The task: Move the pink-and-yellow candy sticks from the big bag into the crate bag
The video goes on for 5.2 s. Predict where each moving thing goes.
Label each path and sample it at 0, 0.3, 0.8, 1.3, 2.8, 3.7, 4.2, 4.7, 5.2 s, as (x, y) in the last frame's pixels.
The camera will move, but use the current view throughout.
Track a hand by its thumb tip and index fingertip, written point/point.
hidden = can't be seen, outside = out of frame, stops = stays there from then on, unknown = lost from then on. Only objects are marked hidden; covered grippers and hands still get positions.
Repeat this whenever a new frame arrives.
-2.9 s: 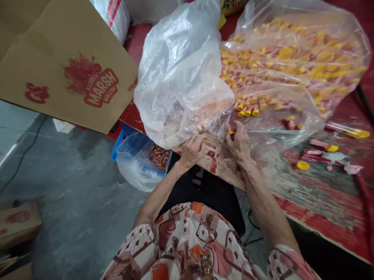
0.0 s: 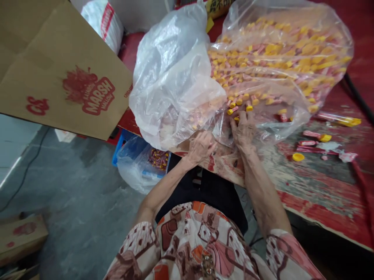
pink-and-yellow candy stick: (237, 119) (236, 119) (229, 126) (223, 128) (223, 122) (211, 134) hidden hidden hidden
left hand: (212, 141)/(210, 143) (204, 141)/(207, 141) (176, 125)/(177, 121) (200, 145)/(205, 143) (169, 121)/(171, 114) (208, 132)/(207, 132) (219, 133)/(218, 132) (216, 139)/(214, 140) (207, 139)/(212, 138)
right hand: (233, 118)/(232, 118) (234, 119)/(232, 118) (224, 124)/(222, 124) (221, 128)/(218, 125) (222, 127)/(219, 125) (212, 137)/(208, 126) (227, 121)/(223, 108) (233, 119)/(232, 113) (231, 119)/(231, 120)

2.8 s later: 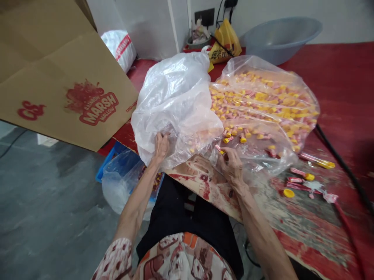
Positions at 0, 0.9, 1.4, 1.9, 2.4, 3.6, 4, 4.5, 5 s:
pink-and-yellow candy stick: (220, 149) (207, 160) hidden hidden hidden hidden hidden hidden hidden
pink-and-yellow candy stick: hidden hidden hidden (231, 145) (228, 146) (211, 157) (210, 157) (213, 154) (207, 161)
left hand: (167, 140)/(170, 134) (205, 158)/(204, 157) (215, 159)/(214, 158) (212, 165)/(210, 166) (204, 164)/(209, 163) (158, 155)/(161, 152) (178, 131)/(178, 127) (177, 144)/(178, 142) (207, 162)/(205, 161)
right hand: (218, 154)/(215, 151) (208, 162)/(205, 151) (223, 148)/(219, 136) (228, 147)/(227, 141) (226, 147)/(226, 147) (210, 159)/(207, 158) (210, 158)/(209, 158) (210, 155)/(212, 154) (219, 155)/(213, 150)

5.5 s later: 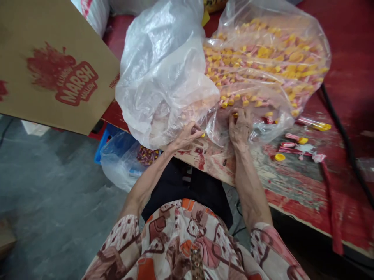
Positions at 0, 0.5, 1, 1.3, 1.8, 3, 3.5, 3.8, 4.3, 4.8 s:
pink-and-yellow candy stick: (235, 115) (208, 127) (209, 127) (208, 126) (206, 127) (207, 126) (200, 131) (199, 135) (202, 136) (205, 137)
left hand: (204, 133)/(200, 132) (202, 142)/(201, 140) (178, 144)/(176, 145) (137, 141)/(124, 136) (137, 99)/(138, 98) (173, 115)/(170, 110) (186, 129)/(186, 127) (195, 131)/(193, 132) (206, 131)/(207, 132) (204, 129)/(204, 124)
right hand: (232, 117)/(229, 113) (210, 129)/(206, 127) (209, 131)/(206, 128) (209, 131)/(206, 129) (207, 129)/(204, 129) (207, 128)/(204, 128) (201, 131)/(201, 131) (204, 134)/(200, 129) (223, 125)/(217, 122) (224, 106)/(222, 104)

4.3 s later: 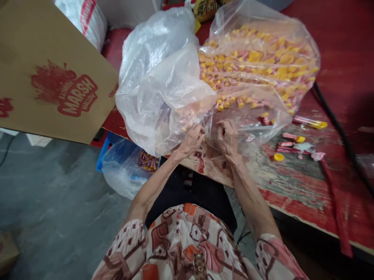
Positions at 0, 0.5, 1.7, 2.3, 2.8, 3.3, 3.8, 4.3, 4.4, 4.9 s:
pink-and-yellow candy stick: hidden hidden (208, 129) (204, 131) (206, 129) (201, 134) (199, 138) (206, 129) (206, 130) (206, 133)
pink-and-yellow candy stick: hidden hidden hidden hidden (174, 140) (180, 149) (180, 149) hidden hidden hidden
left hand: (204, 135)/(204, 136) (201, 133)/(201, 128) (182, 133)/(185, 127) (166, 119)/(164, 117) (181, 128)/(180, 126) (188, 138)/(188, 135) (194, 137)/(193, 137) (206, 134)/(207, 133) (205, 133)/(205, 134) (208, 137)/(208, 135)
right hand: (220, 128)/(214, 125) (219, 109)/(218, 107) (209, 132)/(204, 127) (203, 133)/(199, 132) (206, 130)/(205, 131) (202, 130)/(203, 134) (199, 139)/(197, 137) (220, 129)/(218, 127) (220, 127)/(219, 126) (217, 127)/(216, 127)

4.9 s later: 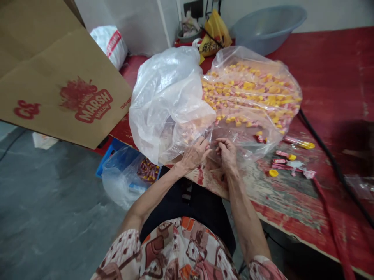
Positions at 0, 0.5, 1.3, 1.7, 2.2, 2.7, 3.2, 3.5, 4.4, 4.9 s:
pink-and-yellow candy stick: hidden hidden (226, 134) (210, 142) (209, 142) (210, 141) (218, 138) hidden hidden hidden
pink-and-yellow candy stick: hidden hidden hidden hidden hidden hidden (226, 136) (214, 137) (211, 143) (207, 144)
left hand: (208, 150)/(208, 148) (207, 139)/(203, 145) (206, 150)/(206, 152) (203, 152)/(203, 152) (201, 151)/(203, 151) (203, 148)/(205, 146) (212, 137)/(211, 128) (199, 148)/(202, 139) (201, 152)/(207, 144) (200, 154)/(205, 145)
right hand: (217, 141)/(216, 142) (234, 129)/(233, 124) (225, 131)/(225, 135) (209, 140)/(209, 142) (209, 142)/(208, 143) (210, 142)/(209, 142) (224, 136)/(223, 135) (214, 139)/(212, 138) (209, 144)/(207, 143) (209, 143)/(208, 144)

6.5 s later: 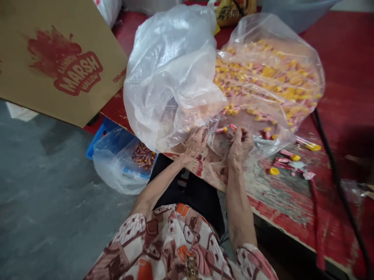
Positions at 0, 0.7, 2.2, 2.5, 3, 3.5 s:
pink-and-yellow candy stick: (234, 128) (229, 128) (217, 133) stops
left hand: (207, 134)/(210, 130) (205, 139)/(208, 141) (206, 144)/(211, 144) (198, 145)/(203, 142) (144, 156)/(144, 155) (164, 126)/(167, 122)
right hand: (240, 126)/(235, 129) (236, 126)/(231, 128) (218, 133)/(216, 131) stops

